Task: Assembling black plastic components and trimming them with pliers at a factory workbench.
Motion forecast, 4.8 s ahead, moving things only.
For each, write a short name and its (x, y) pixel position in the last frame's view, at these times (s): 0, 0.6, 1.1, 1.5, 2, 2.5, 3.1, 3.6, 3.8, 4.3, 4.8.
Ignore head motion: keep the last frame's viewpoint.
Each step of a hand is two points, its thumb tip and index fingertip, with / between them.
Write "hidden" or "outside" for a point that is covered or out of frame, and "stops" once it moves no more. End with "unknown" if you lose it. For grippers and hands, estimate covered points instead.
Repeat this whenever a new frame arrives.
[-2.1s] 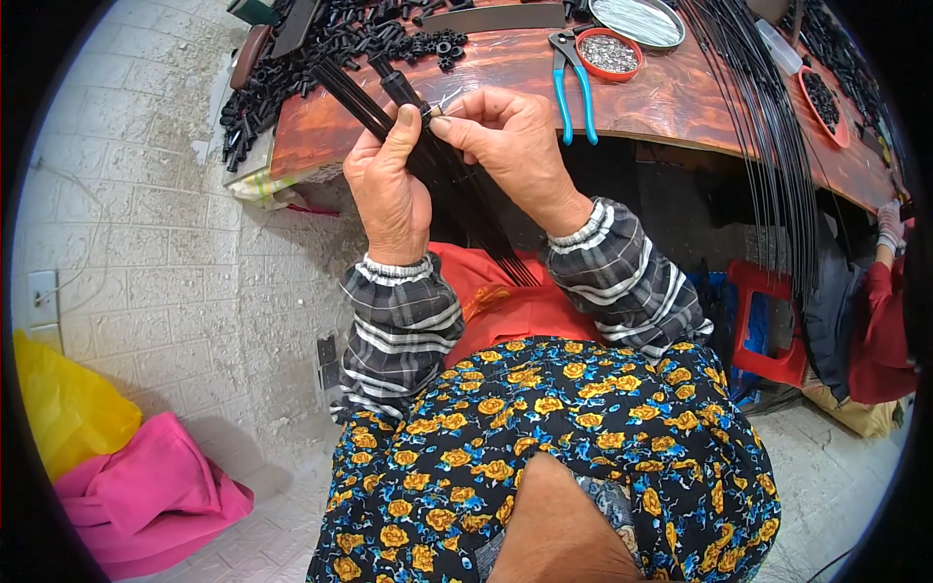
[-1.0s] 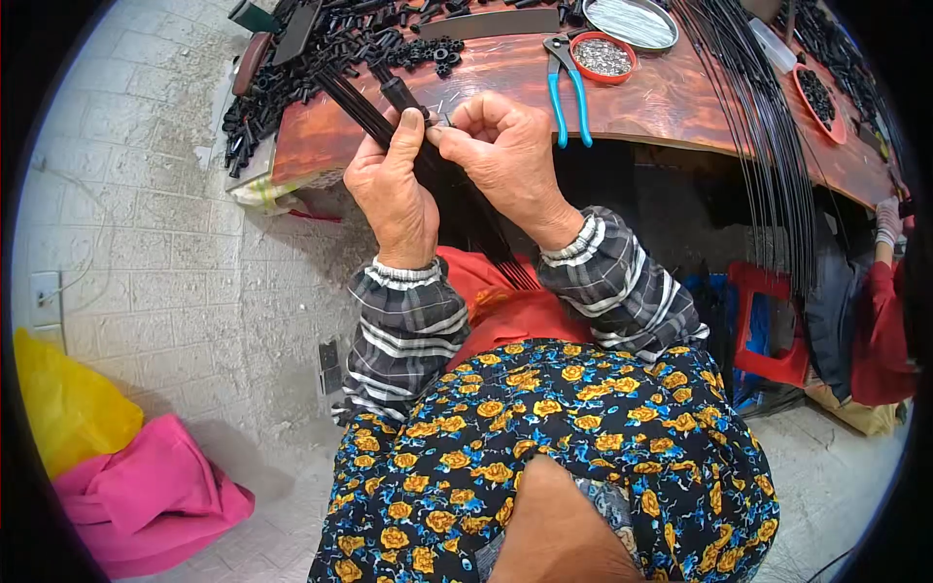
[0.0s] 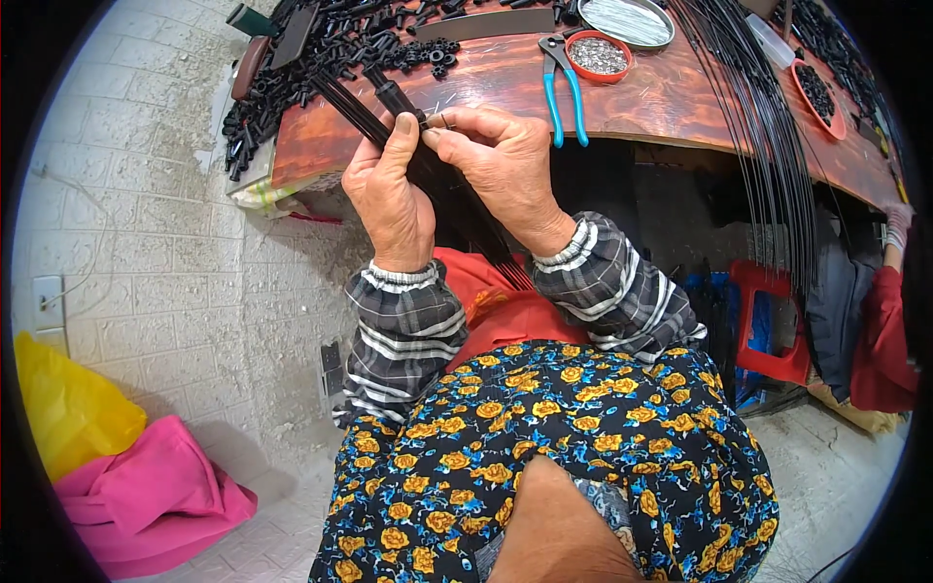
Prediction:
left hand: (402, 120)/(405, 110) (401, 116)/(404, 106) (399, 117)/(401, 108) (396, 113)/(398, 106) (393, 111)/(399, 106) (391, 109)/(405, 106) (392, 103)/(400, 96) (397, 101)/(408, 93) (398, 99)/(409, 95) (383, 109)/(395, 102) (383, 117)/(405, 103)
right hand: (436, 138)/(435, 122) (431, 134)/(434, 106) (430, 147)/(436, 144) (432, 141)/(439, 150) (436, 138)/(449, 159) (424, 142)/(448, 166) (428, 133)/(447, 153) (439, 131)/(459, 152) (423, 134)/(449, 153) (415, 141)/(442, 161) (419, 140)/(435, 151)

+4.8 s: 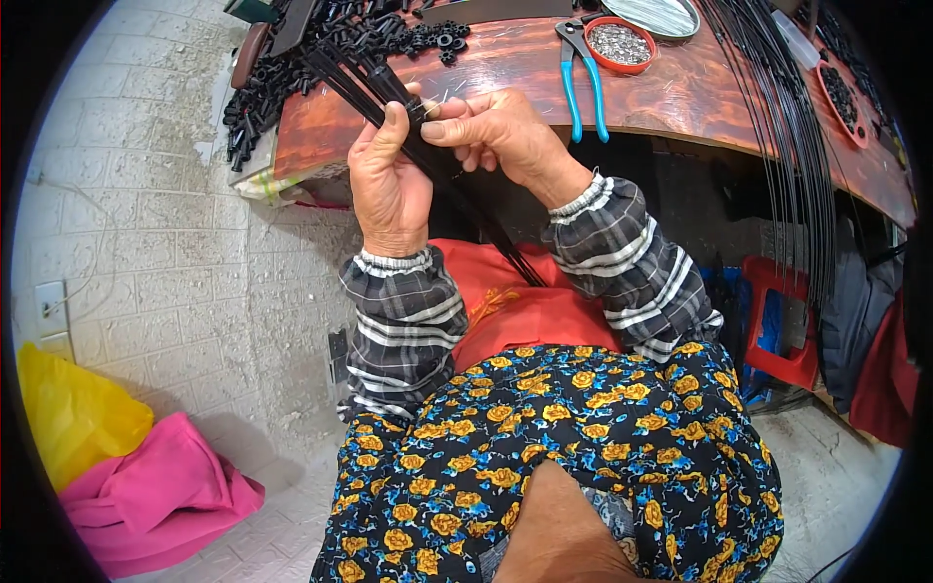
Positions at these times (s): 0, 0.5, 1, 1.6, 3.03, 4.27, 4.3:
blue-handled pliers: (579, 71) (579, 71) (579, 71) (579, 71) (579, 71) (561, 125) (549, 141)
left hand: (385, 108)/(409, 92) (383, 111)/(407, 95) (394, 124)/(426, 103) (390, 132)/(433, 105) (386, 126)/(425, 94) (344, 124)/(446, 90) (351, 121)/(450, 91)
right hand: (425, 132)/(442, 142) (421, 136)/(442, 138) (437, 144)/(432, 107) (445, 161)/(450, 131) (463, 131)/(473, 133) (590, 159)/(578, 126) (584, 172)/(566, 135)

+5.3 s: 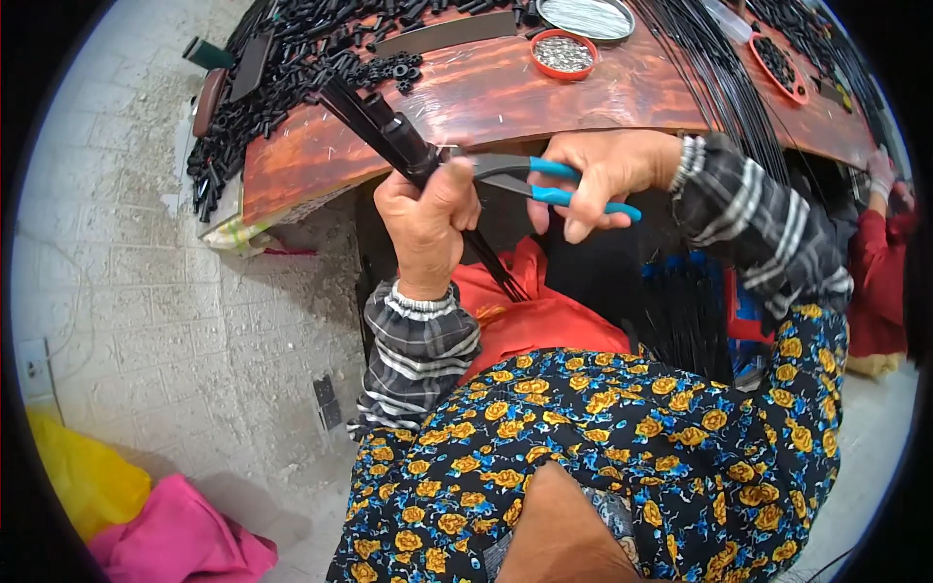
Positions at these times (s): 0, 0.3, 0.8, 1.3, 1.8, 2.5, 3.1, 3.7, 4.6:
black umbrella rib and shaft assembly: (429, 181) (430, 179) (439, 173) (445, 174) (451, 178) (432, 176) (444, 168) (422, 179) (417, 185)
blue-handled pliers: (534, 179) (529, 141) (539, 140) (551, 154) (554, 171) (526, 182) (545, 143) (472, 105) (424, 135)
left hand: (428, 155)/(453, 130) (465, 158)/(464, 136) (479, 160)/(479, 131) (489, 173)/(484, 136) (377, 140)/(499, 147) (358, 145)/(473, 146) (380, 126)/(486, 127) (352, 159)/(412, 103) (346, 157)/(418, 116)
right hand: (575, 241)/(547, 225) (572, 167)/(559, 131) (586, 166)/(551, 120) (580, 201)/(593, 171) (605, 217)/(596, 208) (545, 200)/(557, 191) (582, 144)/(589, 132) (440, 170)/(442, 161) (423, 166)/(427, 171)

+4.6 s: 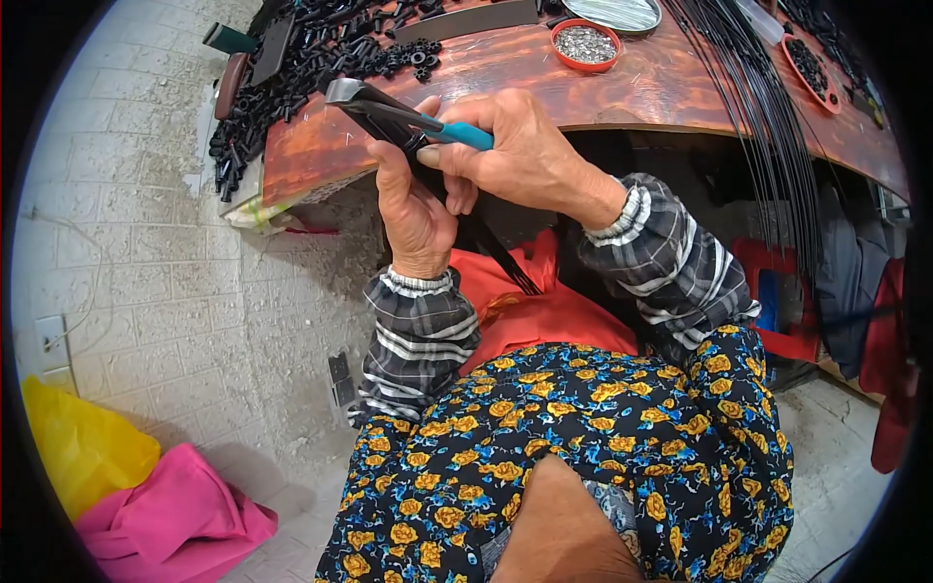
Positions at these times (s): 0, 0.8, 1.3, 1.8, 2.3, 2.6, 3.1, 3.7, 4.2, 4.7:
black umbrella rib and shaft assembly: (427, 175) (423, 172) (416, 177) (414, 175) (426, 174) (425, 183) (438, 180) (449, 181) (451, 185) (447, 169)
blue-handled pliers: (430, 127) (438, 87) (502, 140) (494, 137) (519, 114) (542, 165) (558, 169) (569, 138) (565, 177) (548, 147)
left hand: (355, 147)/(431, 105) (346, 148)/(432, 104) (342, 154)/(427, 110) (344, 152)/(425, 111) (356, 162)/(427, 106) (447, 164)/(465, 127) (472, 175)/(473, 131) (488, 178)/(486, 128) (405, 172)/(492, 135) (368, 137)/(489, 120)
right hand: (433, 155)/(438, 160) (430, 145)/(411, 135) (554, 155)/(509, 106) (545, 153)/(506, 101) (546, 122)/(526, 96) (604, 210)/(572, 183) (605, 205)/(584, 175) (589, 162)/(581, 120) (616, 241)/(600, 222) (581, 161)/(550, 98)

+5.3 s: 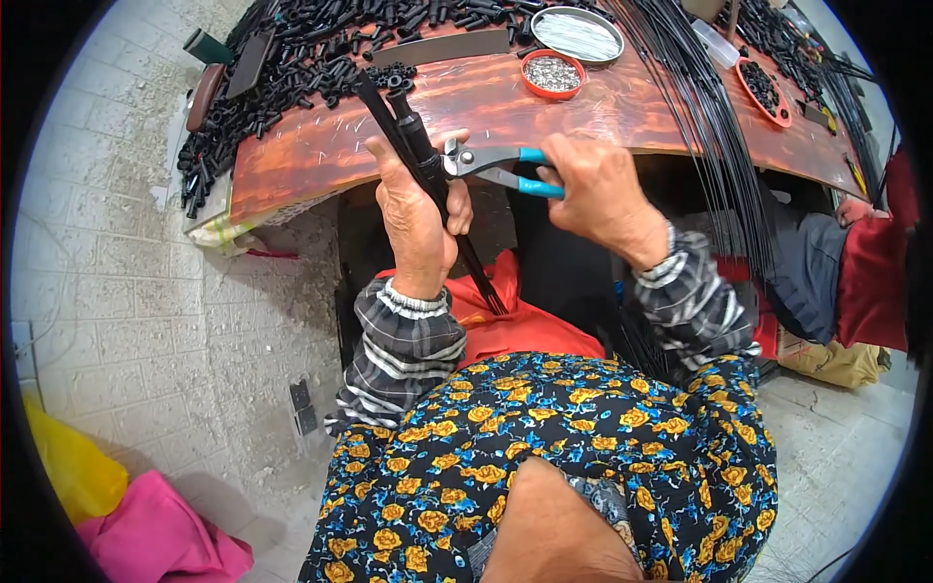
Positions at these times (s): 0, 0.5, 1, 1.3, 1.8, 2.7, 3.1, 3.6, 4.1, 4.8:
black umbrella rib and shaft assembly: (434, 185) (422, 179) (432, 167) (434, 160) (430, 163) (438, 165) (436, 174) stops
blue-handled pliers: (520, 171) (549, 47) (523, 51) (535, 41) (518, 42) (586, 55) (590, 93) (515, 109) (523, 109) (515, 117)
left hand: (361, 146)/(465, 140) (355, 148)/(450, 131) (373, 130)/(462, 128) (378, 125)/(463, 126) (377, 126)/(461, 127) (380, 127)/(464, 126) (376, 130)/(462, 130) (378, 136)/(456, 132) stops
right hand: (549, 174)/(549, 157) (552, 90)/(564, 78) (552, 69)/(552, 62) (557, 66)/(556, 61) (547, 65)/(547, 59) (531, 96)/(526, 75) (519, 138)/(518, 113) (463, 143)/(459, 130) (458, 146)/(456, 136) (451, 151)/(455, 137)

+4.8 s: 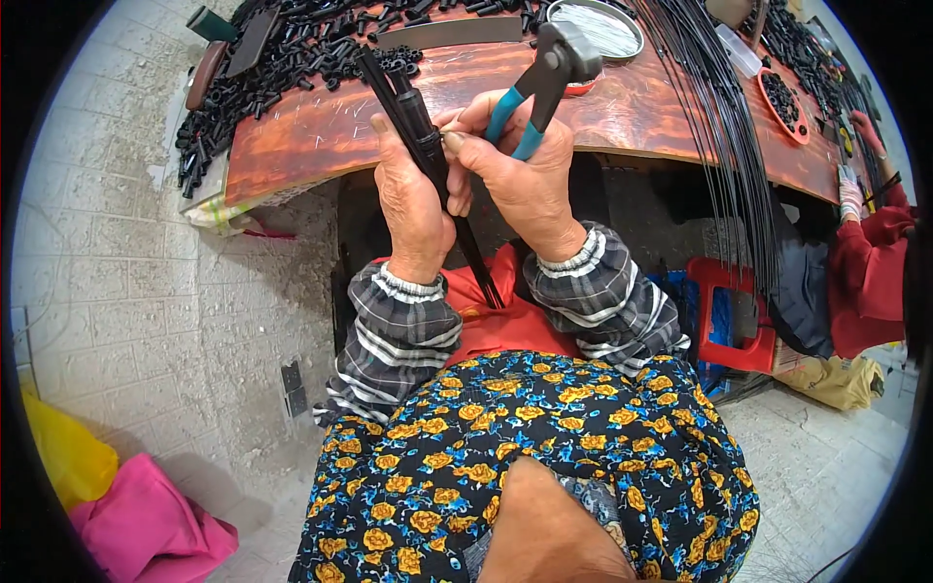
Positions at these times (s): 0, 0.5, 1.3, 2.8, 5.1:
black umbrella rib and shaft assembly: (436, 172) (425, 180) (400, 188) (409, 185) (434, 210)
blue-handled pliers: (526, 111) (485, 73) (497, 145) (507, 146) (486, 90)
left hand: (371, 123)/(461, 120) (359, 133)/(456, 120) (322, 144)/(442, 133) (344, 139)/(451, 132) (202, 236)/(232, 198)
right hand: (455, 142)/(461, 127) (439, 140)/(449, 141) (528, 161)/(500, 113) (534, 147)/(548, 136) (431, 322)/(412, 308)

